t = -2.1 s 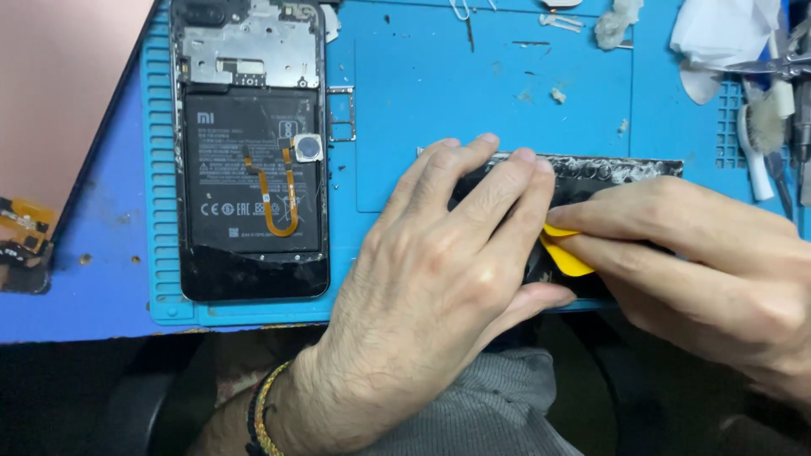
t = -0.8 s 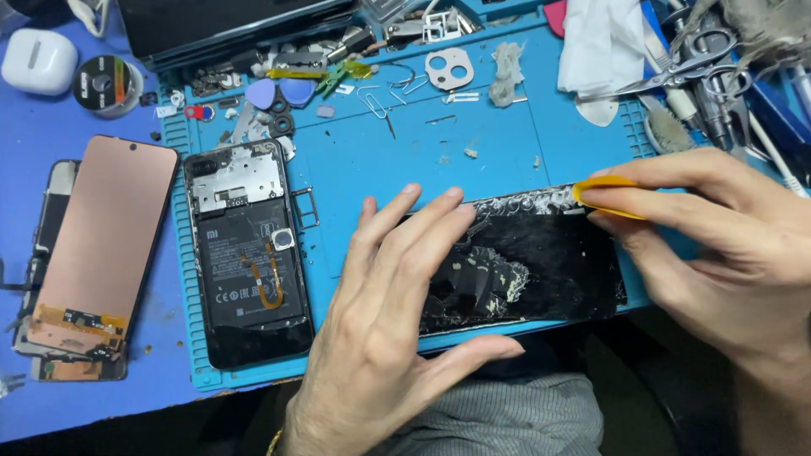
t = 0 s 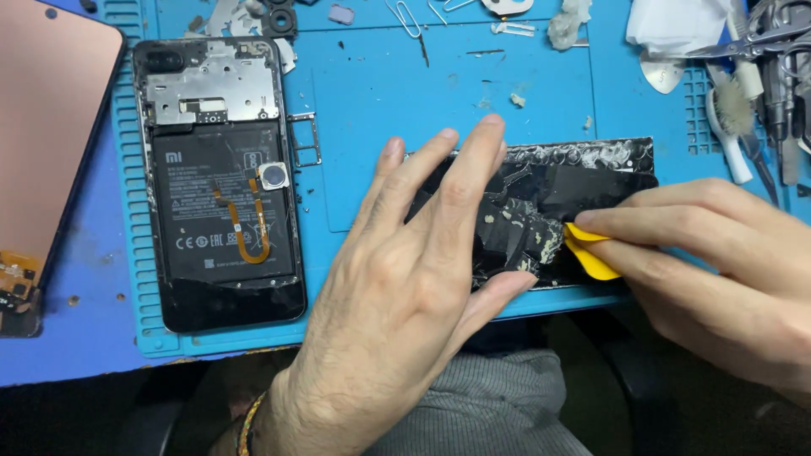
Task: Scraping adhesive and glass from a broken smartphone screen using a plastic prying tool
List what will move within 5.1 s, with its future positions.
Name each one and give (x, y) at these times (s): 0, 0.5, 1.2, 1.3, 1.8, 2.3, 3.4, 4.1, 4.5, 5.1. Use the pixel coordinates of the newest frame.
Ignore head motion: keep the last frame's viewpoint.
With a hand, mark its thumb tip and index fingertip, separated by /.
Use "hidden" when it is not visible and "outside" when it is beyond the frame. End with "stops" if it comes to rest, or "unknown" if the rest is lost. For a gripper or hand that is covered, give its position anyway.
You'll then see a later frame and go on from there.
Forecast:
yellow plastic prying tool: (589, 251) (603, 243) (541, 260) (567, 257) (566, 264) (534, 260) (603, 269) (564, 275) (555, 276) (601, 259)
left hand: (534, 280)/(494, 132) (522, 282)/(506, 175) (516, 292)/(487, 180) (517, 291)/(488, 183) (518, 292)/(488, 183) (516, 292)/(489, 180) (547, 298)/(518, 175) (541, 302)/(514, 182) (538, 298)/(514, 184) (539, 304)/(521, 185)
right hand: (628, 272)/(587, 230) (633, 255)/(595, 228) (572, 262)/(540, 239) (589, 260)/(559, 242) (594, 279)/(558, 250) (560, 269)/(535, 248) (598, 289)/(580, 270) (576, 299)/(561, 274) (556, 309)/(543, 270) (652, 301)/(600, 250)

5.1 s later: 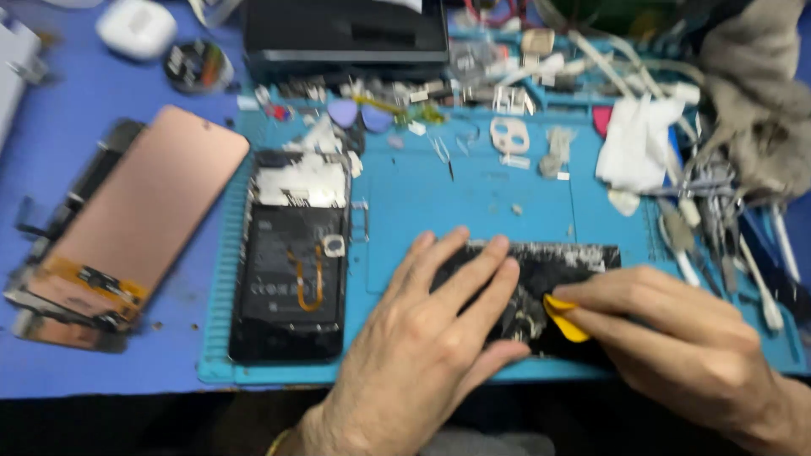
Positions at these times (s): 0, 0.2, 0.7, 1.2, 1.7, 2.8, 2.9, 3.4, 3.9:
yellow plastic prying tool: (565, 318) (543, 319) (538, 319) (545, 322) (526, 321) (526, 317) (535, 323) (552, 328) (539, 321)
left hand: (525, 352)/(514, 264) (524, 348)/(513, 260) (512, 347)/(494, 256) (513, 344)/(489, 258) (512, 342)/(488, 256) (513, 344)/(490, 257) (514, 347)/(490, 259) stops
right hand: (597, 348)/(565, 313) (565, 335)/(545, 310) (564, 337)/(534, 309) (559, 321)/(537, 311) (553, 332)/(524, 311) (541, 330)/(525, 310) (555, 335)/(531, 312) (567, 332)/(539, 313) (554, 328)/(535, 310)

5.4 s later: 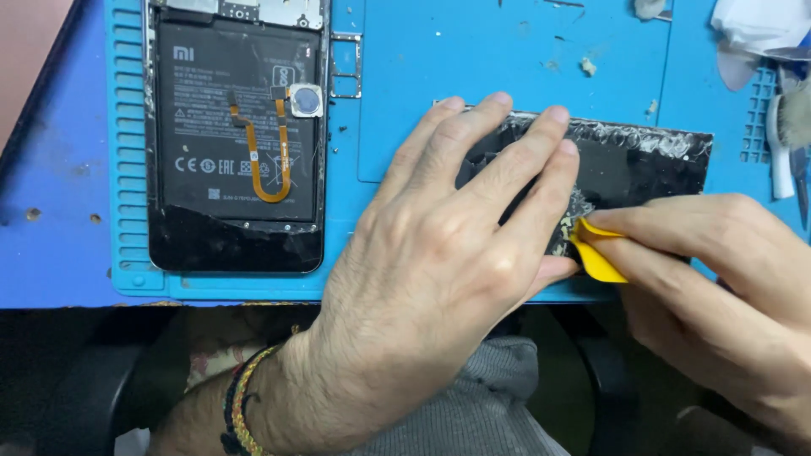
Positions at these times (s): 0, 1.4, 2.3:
yellow plastic prying tool: (596, 251) (618, 249) (617, 255)
right hand: (622, 276)/(599, 240) (649, 268)/(611, 232) (633, 265)/(605, 235)

